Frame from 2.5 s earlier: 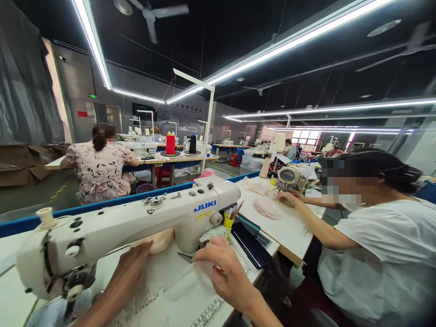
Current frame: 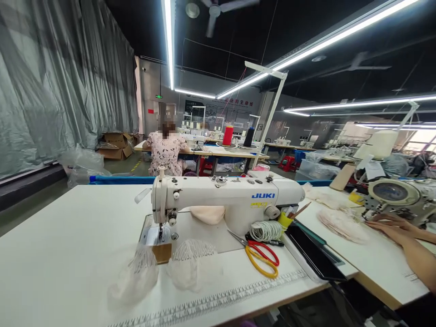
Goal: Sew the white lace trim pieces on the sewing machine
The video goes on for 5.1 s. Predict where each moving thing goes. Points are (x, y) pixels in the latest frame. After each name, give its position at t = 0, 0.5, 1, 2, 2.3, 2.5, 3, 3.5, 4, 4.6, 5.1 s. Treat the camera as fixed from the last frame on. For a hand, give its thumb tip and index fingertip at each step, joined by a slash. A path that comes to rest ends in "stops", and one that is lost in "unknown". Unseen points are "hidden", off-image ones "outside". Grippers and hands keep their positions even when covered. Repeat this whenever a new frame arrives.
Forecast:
white lace piece: (135, 277) (145, 272) (157, 265) (149, 263) (150, 263) (149, 263) (152, 264) (151, 262) (158, 250) (161, 253) (160, 246)
stack of white lace pieces: (191, 263) (199, 255) (213, 238) stops

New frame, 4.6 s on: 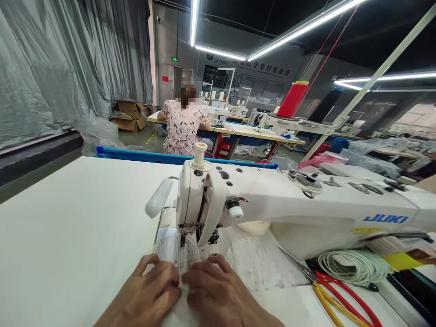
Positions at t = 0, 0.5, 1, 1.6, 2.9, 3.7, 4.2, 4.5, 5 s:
white lace piece: (184, 272) (183, 265) (180, 264) (179, 263) (175, 233) (172, 239) (169, 231) (146, 273) outside
left hand: (172, 283)/(181, 292) (169, 283)/(186, 285) (177, 294)/(182, 302) (170, 293)/(184, 298) (181, 261)/(185, 250) (175, 272)/(185, 261) (174, 251)/(183, 240) (156, 296)/(165, 293) outside
right hand: (185, 301)/(194, 298) (192, 302)/(195, 297) (199, 299)/(198, 313) (198, 297)/(197, 311) (181, 288)/(188, 247) (184, 286)/(191, 257) (188, 281)/(192, 248) (192, 280)/(195, 268) outside

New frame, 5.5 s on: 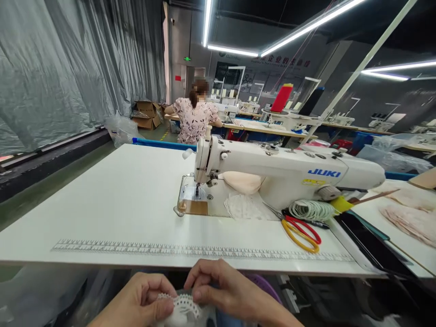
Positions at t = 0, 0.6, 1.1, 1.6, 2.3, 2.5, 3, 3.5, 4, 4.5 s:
white lace piece: (180, 311) outside outside outside outside outside outside outside outside outside
left hand: (177, 300)/(173, 306) (175, 313)/outside outside outside (173, 326)/outside (174, 325)/outside outside outside (174, 316)/outside (174, 308)/(174, 325)
right hand: (188, 300)/(184, 296) outside outside outside outside outside outside outside (196, 318)/outside outside

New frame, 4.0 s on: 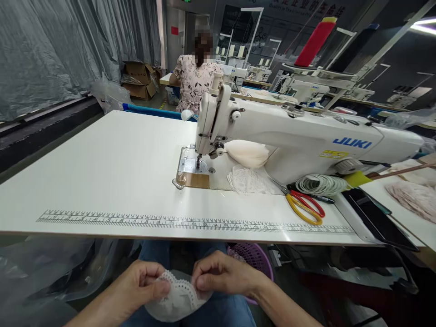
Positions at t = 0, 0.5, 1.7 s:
white lace piece: (177, 298) (172, 295) (178, 232)
left hand: (175, 283)/(175, 294) (175, 276)/(176, 287) (193, 227)/(182, 226)
right hand: (198, 286)/(194, 295) (201, 302)/(192, 294) (200, 230)/(196, 228)

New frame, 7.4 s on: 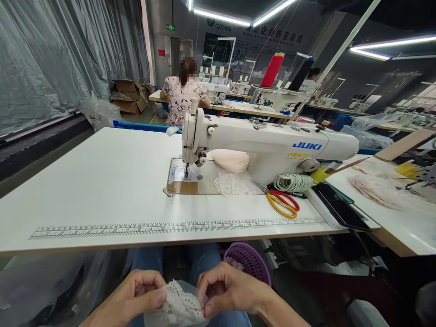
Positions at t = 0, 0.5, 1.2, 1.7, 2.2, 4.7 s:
white lace piece: (177, 306) (180, 304) (177, 290) (176, 287) (170, 259) (179, 165)
left hand: (169, 291)/(166, 306) (183, 289)/(173, 304) (182, 277)/(174, 286) (176, 287)/(177, 286) (175, 249)/(169, 259) (186, 173)/(190, 180)
right hand: outside/(201, 311) (181, 299)/(189, 298) (206, 297)/(213, 298) (180, 288)/(189, 286) (178, 261)/(187, 259) (194, 177)/(194, 181)

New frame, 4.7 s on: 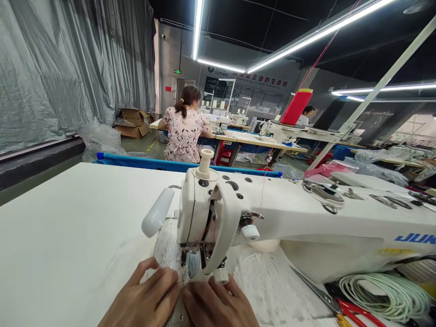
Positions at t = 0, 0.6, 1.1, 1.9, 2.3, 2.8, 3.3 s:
white lace piece: (166, 254) (163, 256) (162, 257) outside outside hidden hidden

